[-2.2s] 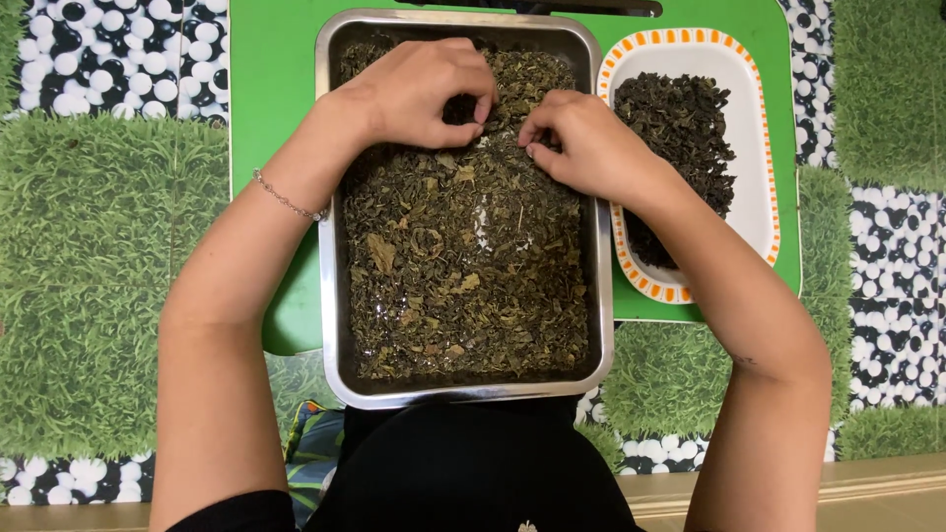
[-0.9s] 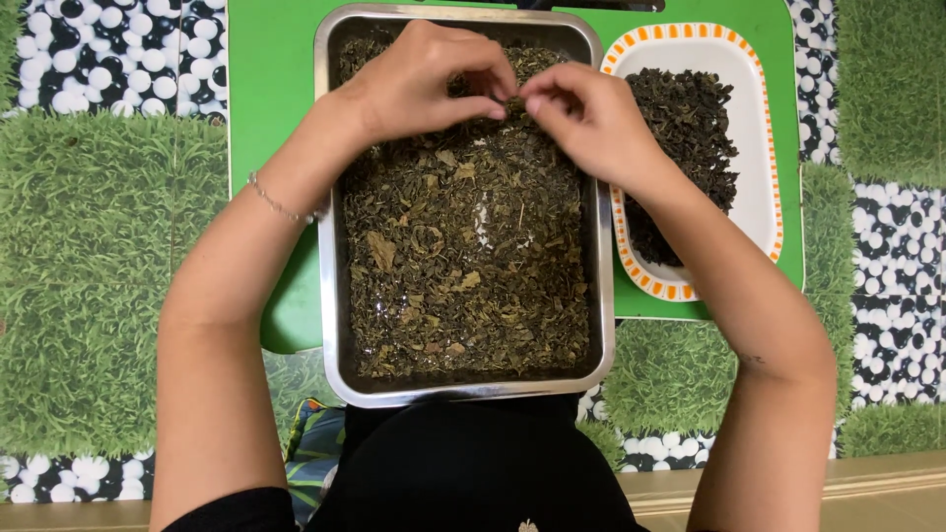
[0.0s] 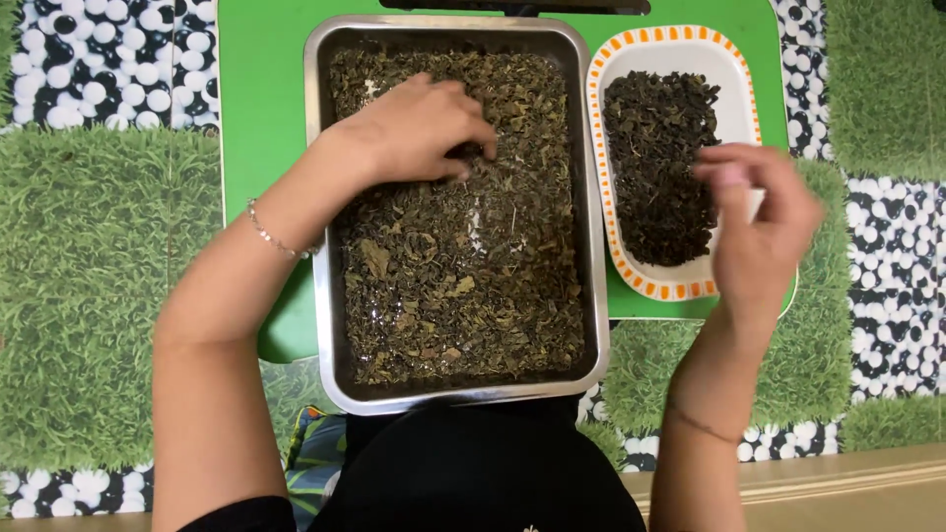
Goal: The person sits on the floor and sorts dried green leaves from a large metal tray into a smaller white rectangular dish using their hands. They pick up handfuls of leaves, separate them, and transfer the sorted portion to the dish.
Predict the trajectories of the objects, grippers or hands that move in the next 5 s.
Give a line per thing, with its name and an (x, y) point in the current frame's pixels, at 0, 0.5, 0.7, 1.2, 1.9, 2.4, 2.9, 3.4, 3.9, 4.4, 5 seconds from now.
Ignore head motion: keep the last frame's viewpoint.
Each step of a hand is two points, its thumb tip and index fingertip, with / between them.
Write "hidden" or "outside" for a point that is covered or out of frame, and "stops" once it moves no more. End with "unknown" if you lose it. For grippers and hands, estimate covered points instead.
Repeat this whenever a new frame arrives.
small dried leaf piece: hidden hidden hidden hidden (442, 164) (443, 130) (663, 180) hidden hidden hidden hidden
left hand: (464, 183)/(484, 152) (467, 183)/(488, 155) (419, 143)/(432, 128) (432, 147)/(434, 144) (428, 164)/(431, 158) (426, 140)/(431, 128) (641, 169)/(666, 182) (641, 109)/(669, 79) (469, 115)/(485, 102) (460, 109)/(476, 105) (453, 101)/(472, 92)
right hand: (726, 162)/(710, 154) (620, 246)/(620, 224) (630, 272)/(634, 256) (627, 281)/(632, 265) (631, 320)/(626, 301) (629, 319)/(623, 301) (629, 315)/(623, 305) (628, 313)/(625, 299) (630, 310)/(628, 301) (625, 310)/(624, 299) (621, 311)/(621, 300)

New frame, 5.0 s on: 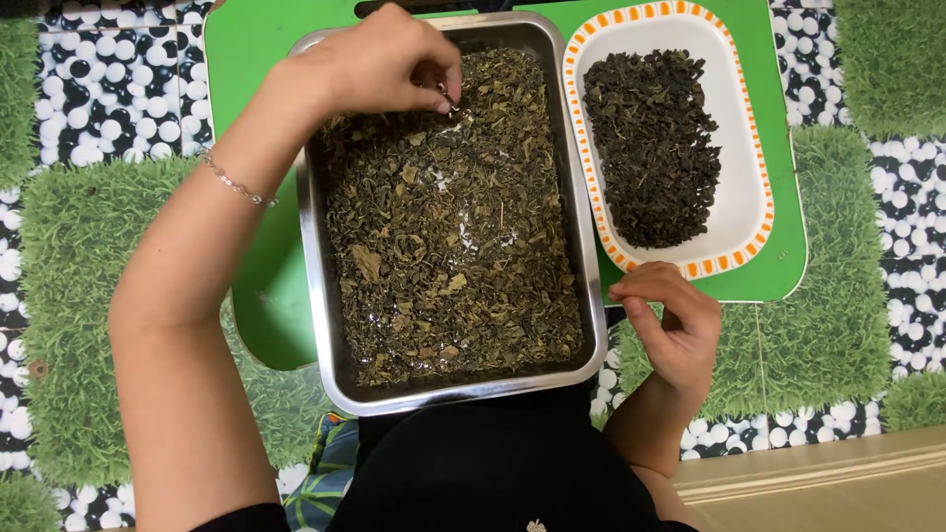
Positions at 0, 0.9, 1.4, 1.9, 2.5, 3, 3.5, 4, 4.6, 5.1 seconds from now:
left hand: (433, 106)/(451, 95) (480, 160)/(494, 136) (399, 191)/(395, 177) (433, 184)/(428, 154) (380, 308)/(382, 294) (371, 310)/(369, 295) (377, 275)/(375, 273) (407, 264)/(407, 248) (385, 289)/(373, 272) (405, 221)/(400, 212)
right hand: (619, 303)/(617, 292) (633, 315)/(620, 309) (631, 313)/(619, 307) (624, 315)/(619, 310) (621, 313)/(611, 307) (620, 311)/(610, 307) (617, 310)/(609, 307) (608, 308)/(599, 307) stops

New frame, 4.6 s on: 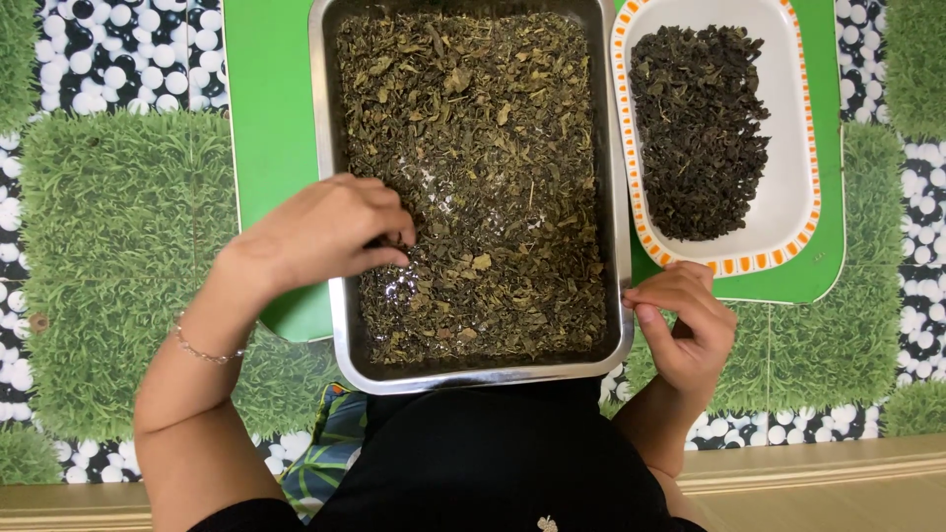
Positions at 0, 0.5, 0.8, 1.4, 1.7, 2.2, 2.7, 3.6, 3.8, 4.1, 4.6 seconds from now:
left hand: (406, 263)/(394, 244) (431, 192)/(426, 182) (435, 187)/(428, 179) (408, 152)/(405, 143) (396, 169)/(400, 151) (366, 55)/(402, 75) (397, 180)/(397, 175) (712, 95)/(710, 112) (714, 98)/(703, 117) (707, 85)/(712, 88) (383, 189)/(389, 181)

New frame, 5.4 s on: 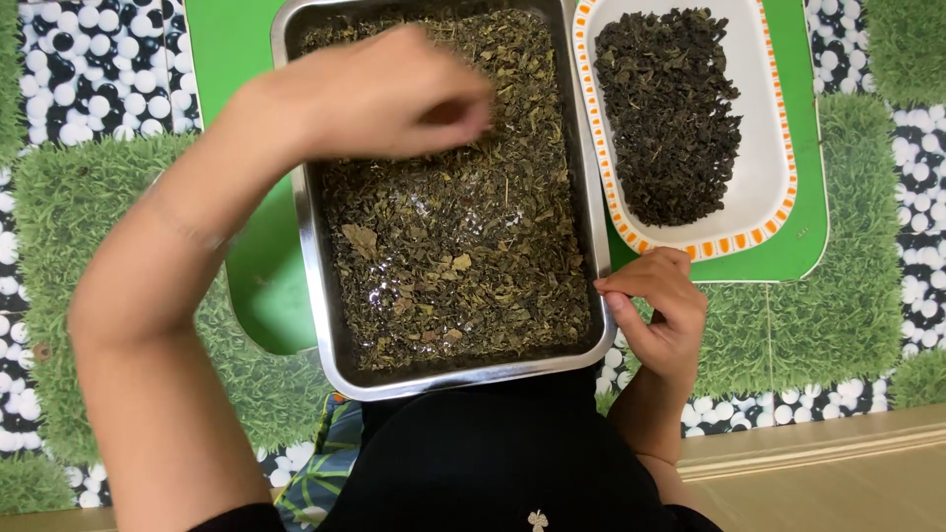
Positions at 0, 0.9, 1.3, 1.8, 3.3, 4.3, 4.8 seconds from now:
left hand: (455, 127)/(452, 132) (432, 195)/(423, 179) (441, 205)/(444, 187) (447, 277)/(455, 265) (482, 276)/(480, 250) (419, 264)/(429, 249) (688, 140)/(696, 148)
right hand: (601, 297)/(599, 292) (602, 289)/(597, 285) (603, 295)/(595, 289) (601, 296)/(593, 290) (679, 252)/(682, 239) (651, 247)/(654, 234) (675, 252)/(674, 241)

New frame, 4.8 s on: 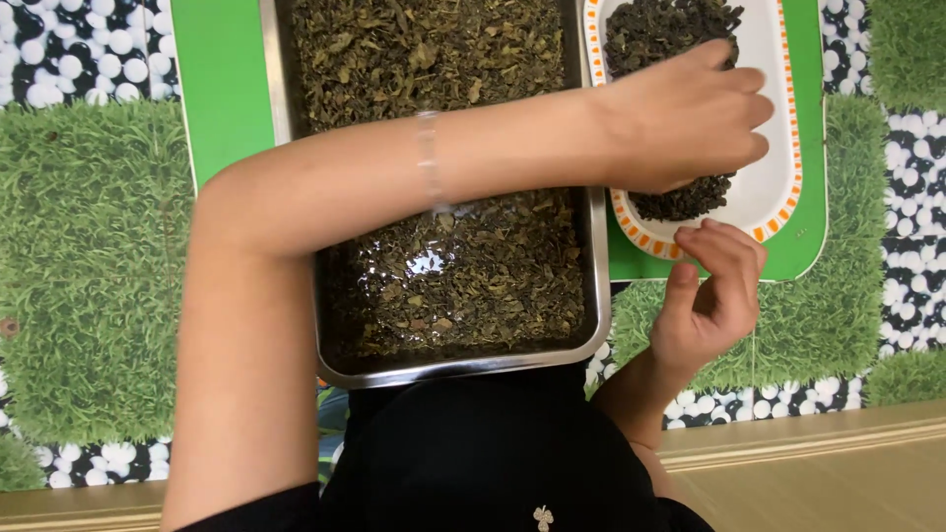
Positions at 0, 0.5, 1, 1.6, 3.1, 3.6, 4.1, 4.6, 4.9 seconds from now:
small dried leaf piece: hidden hidden hidden hidden (511, 244) (518, 239) (513, 247) (553, 250) (706, 159)
left hand: (695, 138)/(702, 147) (507, 217)/(489, 217) (466, 232)/(481, 229) (445, 296)/(448, 288) (493, 245)/(491, 243) (502, 260)/(513, 223) (503, 278)/(503, 234) (493, 267)/(490, 247) (432, 203)/(442, 136)
right hand: (679, 253)/(677, 242) (501, 361)/(491, 334) (508, 318)/(507, 291) (510, 305)/(509, 284) (512, 262)/(516, 244) (534, 251)/(530, 239) (530, 259)/(523, 242) (557, 262)/(561, 252) (708, 175)/(715, 160)

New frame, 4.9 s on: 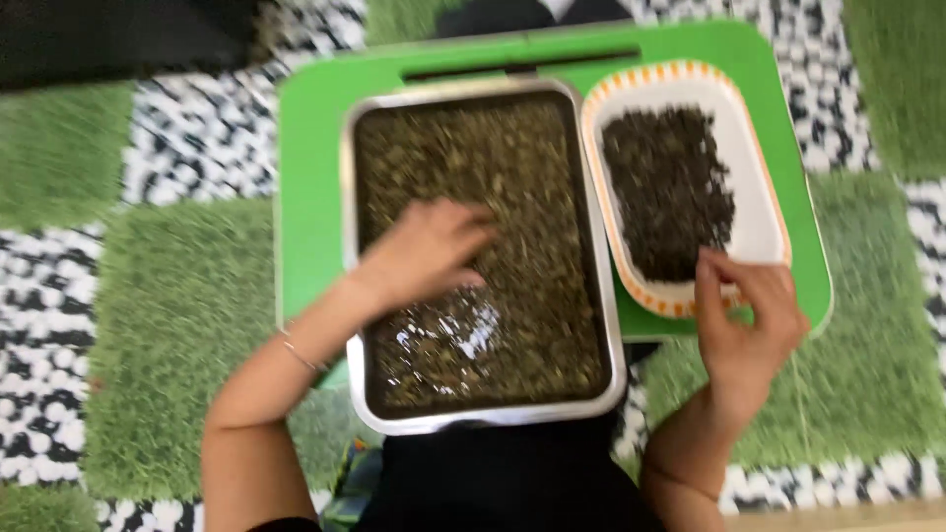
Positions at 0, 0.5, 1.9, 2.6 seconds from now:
left hand: (478, 279)/(491, 228) (489, 312)/(507, 278) (468, 299)/(469, 297) (489, 309)/(491, 302)
right hand: (706, 268)/(708, 255) (678, 296)/(674, 293) (558, 315)/(541, 314) (533, 322)/(535, 318)

